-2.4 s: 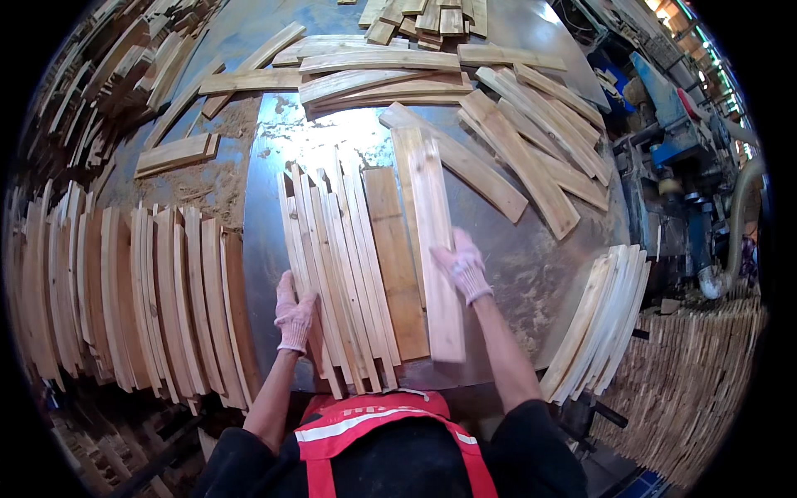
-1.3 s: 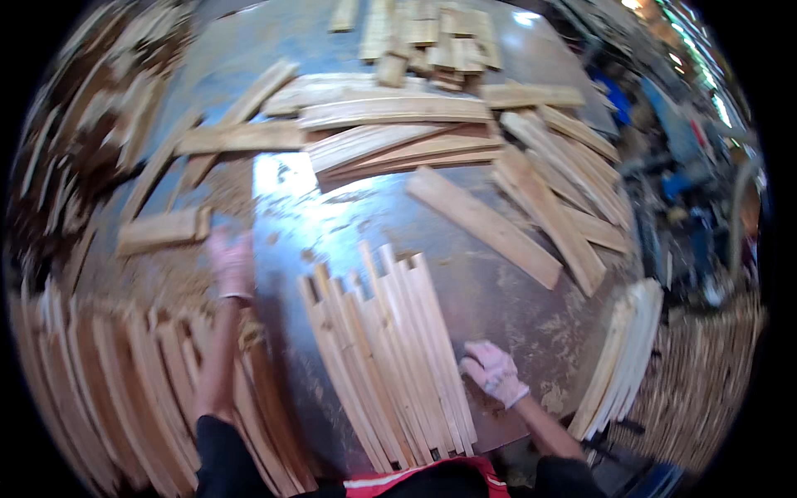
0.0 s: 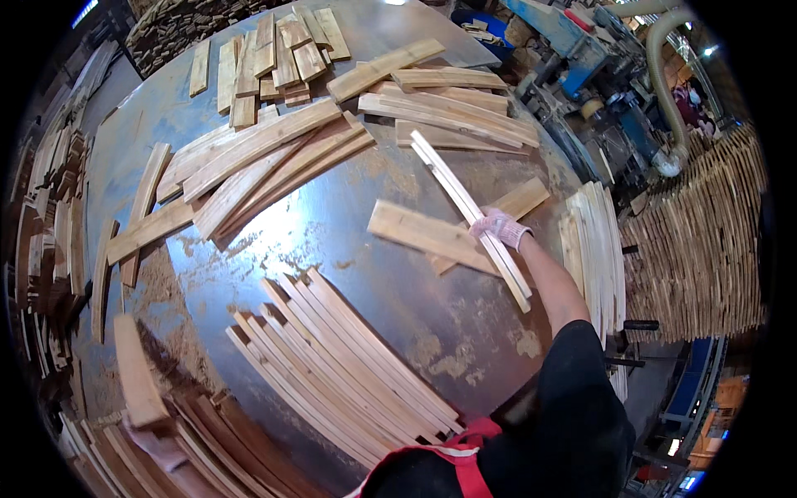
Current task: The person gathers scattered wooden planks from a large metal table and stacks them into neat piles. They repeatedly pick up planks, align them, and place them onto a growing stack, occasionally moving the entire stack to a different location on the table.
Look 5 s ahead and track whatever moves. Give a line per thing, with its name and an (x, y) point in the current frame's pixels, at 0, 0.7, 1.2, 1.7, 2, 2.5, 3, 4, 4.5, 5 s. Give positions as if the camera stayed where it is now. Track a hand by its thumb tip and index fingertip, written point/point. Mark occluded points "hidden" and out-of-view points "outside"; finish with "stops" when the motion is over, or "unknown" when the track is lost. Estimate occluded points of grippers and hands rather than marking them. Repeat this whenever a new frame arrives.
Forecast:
bundle of pale wooden planks: (339, 367) (348, 373) (349, 379) (352, 364) (349, 362) (345, 365) (339, 348) (419, 413) (385, 379) (386, 384)
wide tan plank: (438, 237) (450, 301) (438, 278) (409, 303) (398, 298) (396, 308) hidden hidden hidden hidden
left hand: (126, 409)/(137, 394) (323, 448)/(318, 434) (296, 435)/(289, 426) (288, 420)/(285, 411) (267, 409)/(261, 403) (254, 396)/(267, 381) (251, 413)/(245, 398) (336, 453)/(318, 444) (346, 448)/(329, 434) (324, 442)/(328, 434)
right hand: (470, 231)/(475, 219) (452, 328)/(448, 280) (468, 289)/(441, 252) (407, 310)/(397, 290) (391, 310)/(397, 285) (380, 317)/(390, 295) (426, 301)/(413, 282) (525, 375)/(501, 378) (463, 354)/(455, 340) (488, 382)/(481, 367)

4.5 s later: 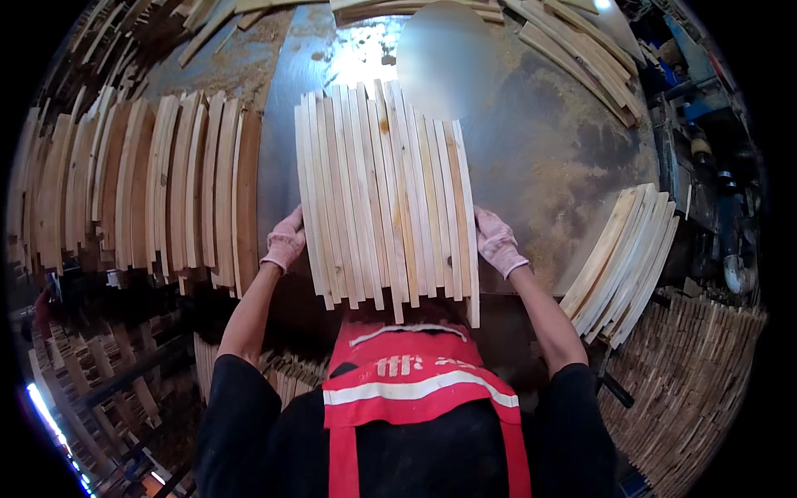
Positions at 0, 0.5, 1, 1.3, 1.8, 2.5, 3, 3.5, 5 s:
bundle of pale wooden planks: (389, 199) (387, 202) (388, 198) (389, 207) (411, 231) (339, 357) (313, 406) (301, 402) hidden
left hand: (307, 228)/(305, 206) (295, 204)/(304, 207) (297, 205)/(301, 203) (300, 197)/(315, 190) (341, 254)/(348, 239) (358, 415)/(358, 405) (345, 435)/(351, 423) (326, 410)/(327, 400) (261, 40)/(246, 38)
right hand: (470, 222)/(471, 207) (473, 257)/(476, 246) (464, 202)/(475, 183) (463, 178)/(466, 168) (490, 203)/(476, 206) (326, 345)/(333, 339) (263, 416)/(263, 399) (365, 352)/(372, 338) (330, 15)/(337, 2)

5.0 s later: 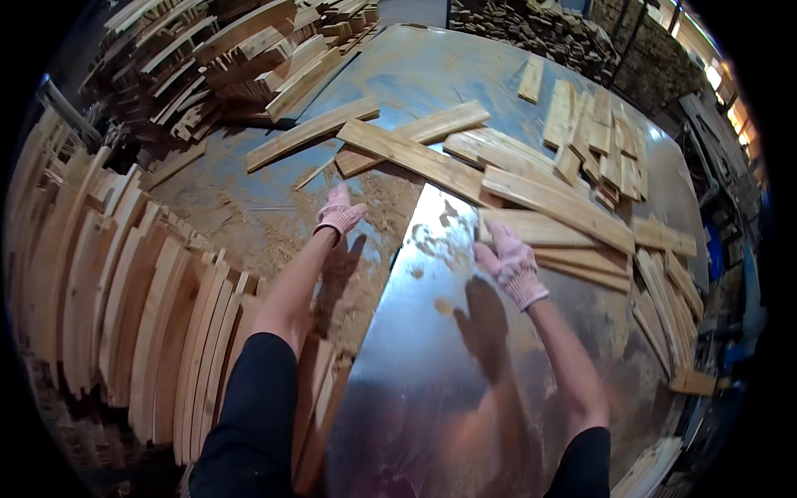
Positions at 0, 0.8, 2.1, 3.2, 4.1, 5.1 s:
knotty yellow plank: (417, 159) (385, 134) (443, 221) hidden hidden hidden
long tan plank: (417, 133) (410, 147) (462, 186) hidden hidden hidden
light brown plank: (311, 132) (311, 132) (316, 149) hidden hidden hidden
row of pale wooden planks: hidden hidden hidden (515, 451) (542, 450) (542, 450)
few tan planks: (554, 243) (554, 243) (554, 243) (554, 243) (551, 256) (484, 358)
orange-brown plank: hidden hidden hidden (642, 389) (643, 387) (668, 415)
left hand: (362, 207)/(343, 187) (391, 200)/(364, 178) (376, 160)/(355, 148) outside/(462, 477) (532, 319)/(537, 263) (473, 437)/(485, 429)
right hand: (479, 250)/(489, 225) (388, 159)/(407, 139) (449, 295)/(477, 255) (466, 487)/(491, 455) (616, 376)/(627, 350) (530, 440)/(527, 428)

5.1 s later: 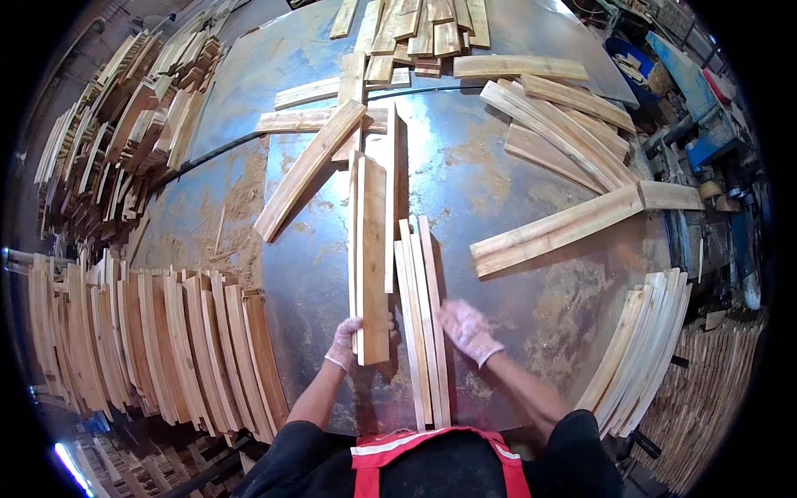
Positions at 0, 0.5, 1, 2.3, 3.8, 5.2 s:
row of pale wooden planks: (423, 321) (423, 321) (422, 319) (418, 316) (401, 322) (401, 322)
few tan planks: (370, 255) (361, 289) (387, 298) hidden hidden hidden
smooth tan plank: (392, 174) (392, 174) (468, 287) hidden hidden hidden
long pale plank: (308, 168) (308, 168) (308, 168) (308, 168) (308, 168) (337, 148)
orange-brown plank: (557, 232) (557, 232) (557, 232) (579, 185) (375, 203) hidden
orange-brown plank: hidden hidden hidden hidden (563, 208) (519, 188)
left hand: (361, 323)/(387, 315) (361, 357)/(381, 346) (392, 382)/(395, 364) (385, 280)/(369, 262) (321, 291)/(323, 282) (341, 177)/(328, 151)
right hand: (437, 314)/(446, 305) (385, 188)/(395, 183) (464, 303)/(470, 297) (542, 198)/(563, 176) (599, 372)/(624, 358) (511, 203)/(524, 170)

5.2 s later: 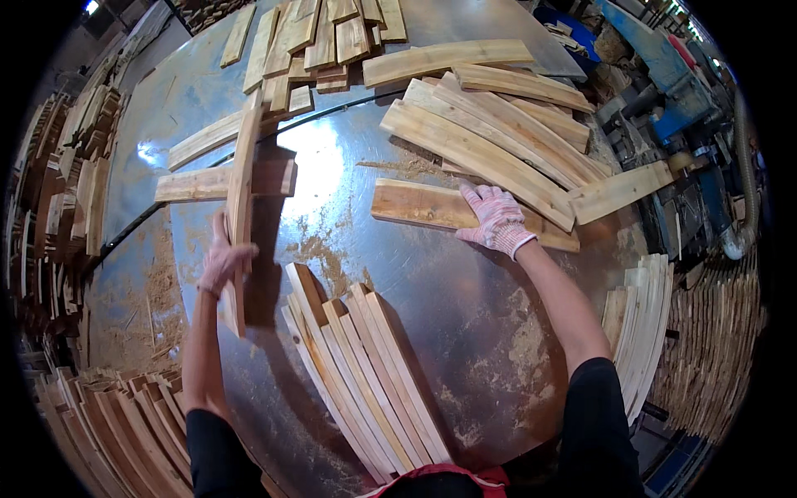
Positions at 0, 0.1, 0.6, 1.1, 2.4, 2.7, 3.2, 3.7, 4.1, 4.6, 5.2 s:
long pale plank: (239, 212) (235, 267) hidden hidden hidden hidden hidden hidden hidden hidden hidden
orange-brown plank: (467, 212) (470, 231) hidden hidden hidden hidden hidden hidden hidden hidden hidden
golden plank with dark knots: hidden hidden (555, 231) (491, 166) (546, 304) (525, 386) (383, 258) (206, 176) (214, 331) (299, 393) (219, 67)
tan wooden plank: hidden hidden hidden hidden hidden hidden (537, 137) (509, 120) (502, 200) (468, 323) hidden
cream wooden plank: hidden hidden hidden hidden hidden hidden hidden (602, 199) (602, 199) (602, 199) (544, 351)
left hand: (251, 249)/(230, 217) (247, 306)/(234, 274) (325, 422)/(316, 403) (257, 194)/(263, 167) (363, 318)/(348, 278) (530, 301)/(484, 260) (400, 328)/(420, 292) (203, 215)/(197, 176) (224, 370)/(243, 346) (323, 446)/(330, 409) (240, 189)/(215, 168)
right hand: (461, 233)/(470, 188) (459, 249)/(473, 206) (492, 279)/(489, 249) (493, 190)/(514, 145) (508, 314)/(558, 295) (495, 430)/(526, 379) (515, 180)/(530, 146) (543, 174)/(572, 152) (530, 275)/(556, 248) (474, 381)/(477, 369) (516, 370)/(561, 348)

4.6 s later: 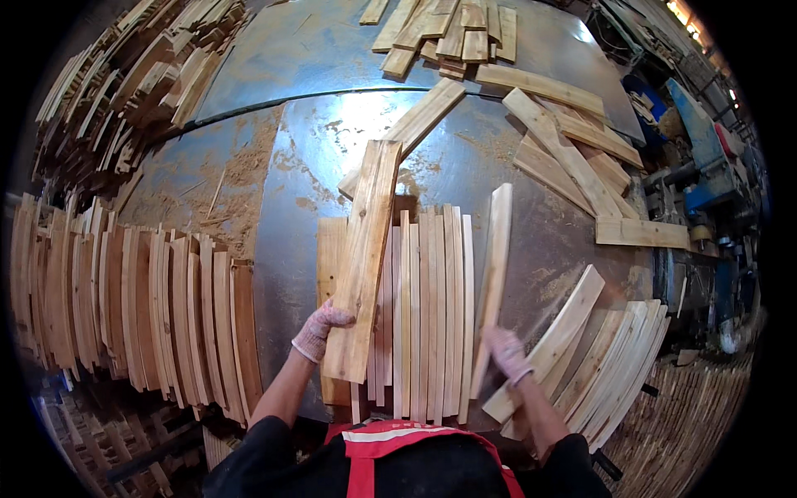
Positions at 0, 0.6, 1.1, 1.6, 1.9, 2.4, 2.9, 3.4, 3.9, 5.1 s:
row of pale wooden planks: (417, 311) (417, 311) (417, 311) (419, 312) (416, 309) (429, 309) (429, 309) (429, 310) (454, 298) (413, 315)
golden plank with dark knots: (362, 259) (384, 23) hidden hidden hidden hidden hidden hidden hidden hidden
long whitish plank: (413, 127) (413, 127) (395, 124) (308, 299) (305, 304) hidden hidden hidden hidden hidden
cream wooden plank: (554, 339) (548, 336) (556, 356) hidden hidden hidden hidden hidden hidden hidden
yellowish wooden plank: (641, 233) (641, 233) (641, 233) (641, 233) (641, 233) (638, 242) (658, 277) (554, 351) hidden hidden
long brown plank: hidden hidden (636, 233) (636, 233) (636, 233) (636, 233) (574, 223) (381, 155) (468, 40) hidden
wide golden plank: hidden hidden hidden hidden hidden hidden (614, 235) (614, 235) (577, 234) hidden
left hand: (352, 321)/(366, 299) (361, 114)/(343, 93) (369, 147)/(357, 116) (311, 340)/(308, 313) (294, 341)/(311, 333) (386, 229)/(376, 194) (502, 192)/(505, 176) (281, 260)/(276, 217) (510, 123)/(530, 97) (319, 277)/(321, 276)
right hand: (481, 337)/(485, 332) (517, 344)/(559, 339) (531, 375)/(572, 372) (475, 321)/(485, 308) (488, 328)/(490, 320) (564, 239)/(595, 261) (547, 326)/(580, 315) (476, 400)/(482, 367) (598, 261)/(613, 244) (505, 286)/(509, 275)

